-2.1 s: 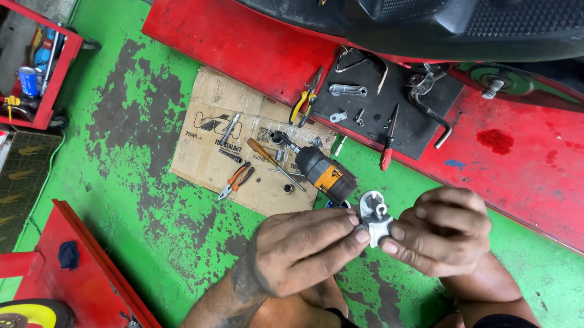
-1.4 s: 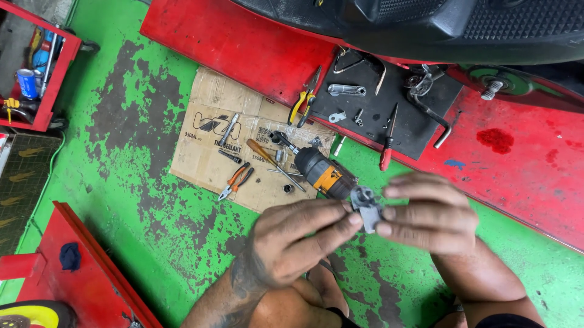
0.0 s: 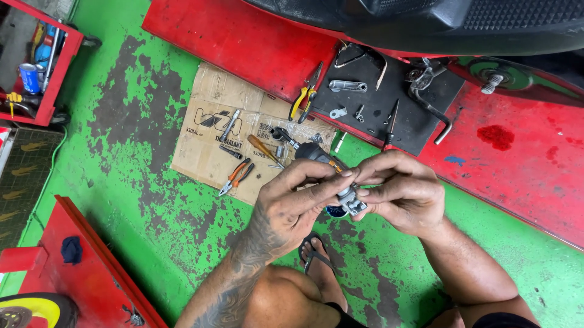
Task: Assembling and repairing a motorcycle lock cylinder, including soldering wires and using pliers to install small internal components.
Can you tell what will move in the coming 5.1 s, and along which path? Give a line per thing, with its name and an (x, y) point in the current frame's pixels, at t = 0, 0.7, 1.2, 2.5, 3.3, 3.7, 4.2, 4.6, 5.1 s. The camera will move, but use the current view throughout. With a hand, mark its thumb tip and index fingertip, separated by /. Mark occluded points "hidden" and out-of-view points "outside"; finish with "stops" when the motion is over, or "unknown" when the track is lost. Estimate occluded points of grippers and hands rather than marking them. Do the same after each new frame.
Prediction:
silver metal lock cylinder housing: (349, 199) (364, 149) (461, 175) (492, 207) (498, 191) (486, 187) (484, 171) (485, 173) (503, 182)
yellow-handled needle-nose pliers: (308, 93) (308, 93) (308, 93) (308, 93) (308, 93) (308, 93) (308, 93) (313, 88) (358, 181)
left hand: (332, 191)/(349, 176) (314, 147)/(309, 118) (403, 135)/(399, 144) (487, 215)/(495, 208) (465, 192)/(463, 188) (463, 186)/(462, 182) (392, 129)/(401, 127) (313, 113)/(303, 93) (323, 201)/(338, 180)
right hand: (362, 209)/(362, 196) (358, 166)/(362, 133) (455, 194)/(459, 163) (481, 225)/(504, 192) (472, 199)/(522, 181) (464, 196)/(511, 177) (461, 180)/(512, 161) (461, 180)/(510, 162) (479, 191)/(518, 169)

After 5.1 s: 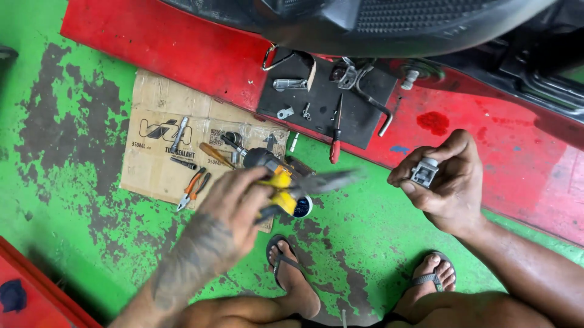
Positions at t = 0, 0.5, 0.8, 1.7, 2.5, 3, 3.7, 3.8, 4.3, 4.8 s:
silver metal lock cylinder housing: (424, 173) (442, 194) (439, 194) (435, 195) (425, 209) (437, 219) (442, 222) (442, 223) (433, 218) (433, 219)
yellow-handled needle-nose pliers: (290, 189) (316, 213) (316, 215) (315, 218) (317, 253) (357, 265) (373, 274) (373, 275) (366, 269) (348, 265)
left hand: (259, 214)/(269, 191) (279, 222)/(294, 217) (283, 224)/(293, 219) (281, 223)/(291, 222) (309, 288)/(314, 250) (332, 271)/(342, 277) (377, 273)/(322, 256) (373, 272)/(320, 254) (372, 280)/(324, 305) (315, 305)/(331, 284)
right hand: (404, 184)/(436, 160) (419, 204)/(459, 178) (418, 206)/(459, 179) (412, 209)/(454, 180) (418, 230)/(438, 193) (442, 244)/(423, 198) (443, 248)/(435, 200) (441, 246)/(435, 203) (434, 239)/(425, 200) (434, 238)/(426, 201)

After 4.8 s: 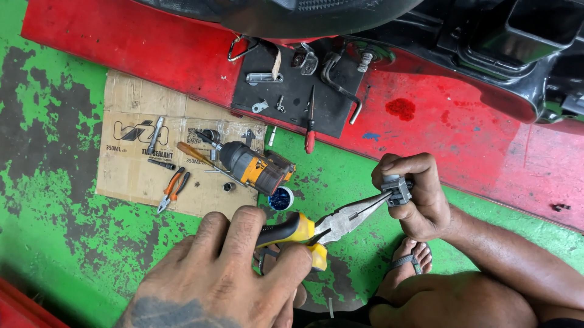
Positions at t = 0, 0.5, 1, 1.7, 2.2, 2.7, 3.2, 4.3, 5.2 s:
silver metal lock cylinder housing: (396, 190) (396, 190) (395, 195) (405, 208) (409, 215) (409, 196) (406, 196) (404, 167) (406, 160)
yellow-handled needle-nose pliers: (315, 237) (313, 233) (314, 239) (319, 249) (320, 254) (314, 253) (208, 228) (208, 201) (208, 199)
left hand: (284, 276)/(297, 254) (284, 281)/(292, 251) (280, 287)/(296, 262) (279, 263)/(288, 282) (269, 262)/(276, 305) (270, 254)/(285, 276) (205, 263)/(197, 242) (207, 234)/(197, 217) (208, 228)/(203, 211)
right hand: (396, 208)/(390, 175) (395, 208)/(390, 173) (394, 215)/(389, 178) (401, 220)/(390, 200) (408, 227)/(393, 206) (407, 210)/(405, 180) (411, 207)/(396, 180) (406, 184)/(397, 150) (413, 176)/(409, 138)

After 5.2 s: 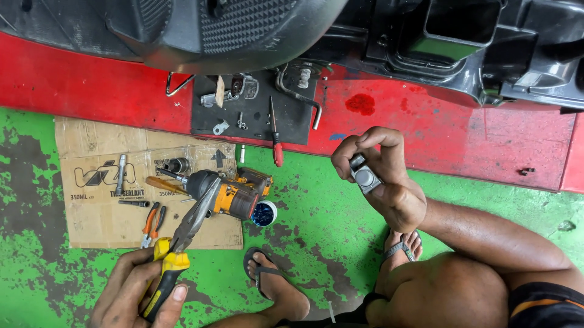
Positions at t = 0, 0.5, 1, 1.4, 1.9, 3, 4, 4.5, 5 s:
silver metal lock cylinder housing: (364, 175) (344, 159) (340, 169) (331, 153) (337, 168) (331, 203) (330, 208) stops
yellow-handled needle-nose pliers: (173, 251) (161, 201) (170, 106) stops
left hand: (180, 280)/(172, 263) (172, 220)/(160, 217) (184, 117)/(169, 113) (255, 133)/(258, 134) (246, 130)/(248, 125) (307, 221)/(309, 214) (308, 225)/(314, 216) (305, 226)/(314, 216) (325, 226)/(318, 210)
right hand: (375, 191)/(362, 152) (354, 172)/(340, 140) (340, 190)/(339, 156) (333, 172)/(323, 143) (342, 180)/(330, 159) (341, 211)/(328, 191) (334, 222)/(322, 198) (336, 223)/(325, 199) (334, 228)/(325, 198)

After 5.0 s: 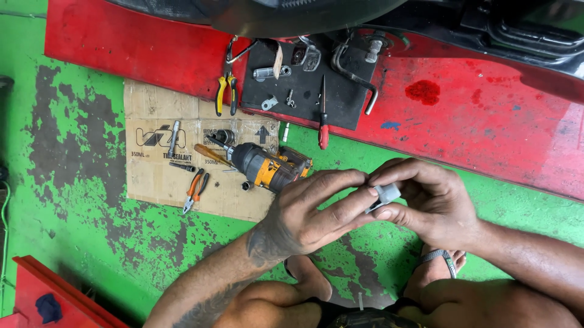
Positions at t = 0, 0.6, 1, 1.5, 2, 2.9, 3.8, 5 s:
silver metal lock cylinder housing: (383, 196) (367, 180) (365, 181) (367, 182) (374, 175) (366, 177) (369, 185) (365, 194)
left hand: (375, 212)/(373, 193) (365, 199)/(352, 168) (360, 197)/(348, 165) (362, 196)/(351, 167) (371, 189)/(362, 166) (366, 194)/(354, 167) (367, 203)/(355, 170) (365, 205)/(358, 175)
right hand: (383, 216)/(377, 183) (386, 192)/(370, 150) (374, 216)/(390, 167) (378, 215)/(396, 174) (381, 191)/(395, 173) (380, 188)/(387, 149) (391, 184)/(378, 166) (371, 213)/(383, 182)

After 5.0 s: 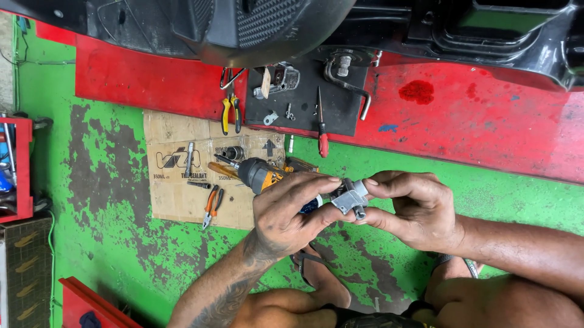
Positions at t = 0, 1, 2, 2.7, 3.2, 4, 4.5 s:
silver metal lock cylinder housing: (350, 198) (357, 198) (359, 197) (338, 182) (349, 206) (360, 249) (359, 249)
left hand: (348, 208)/(336, 181) (352, 213)/(341, 189) (354, 209)/(345, 186) (336, 195)/(328, 164) (342, 220)/(339, 188) (336, 262)/(347, 251) (337, 258)/(347, 250)
right hand: (363, 216)/(369, 185) (371, 222)/(381, 185) (366, 222)/(376, 175) (374, 210)/(370, 159) (382, 221)/(374, 171) (365, 259)/(361, 235) (360, 262)/(356, 237)

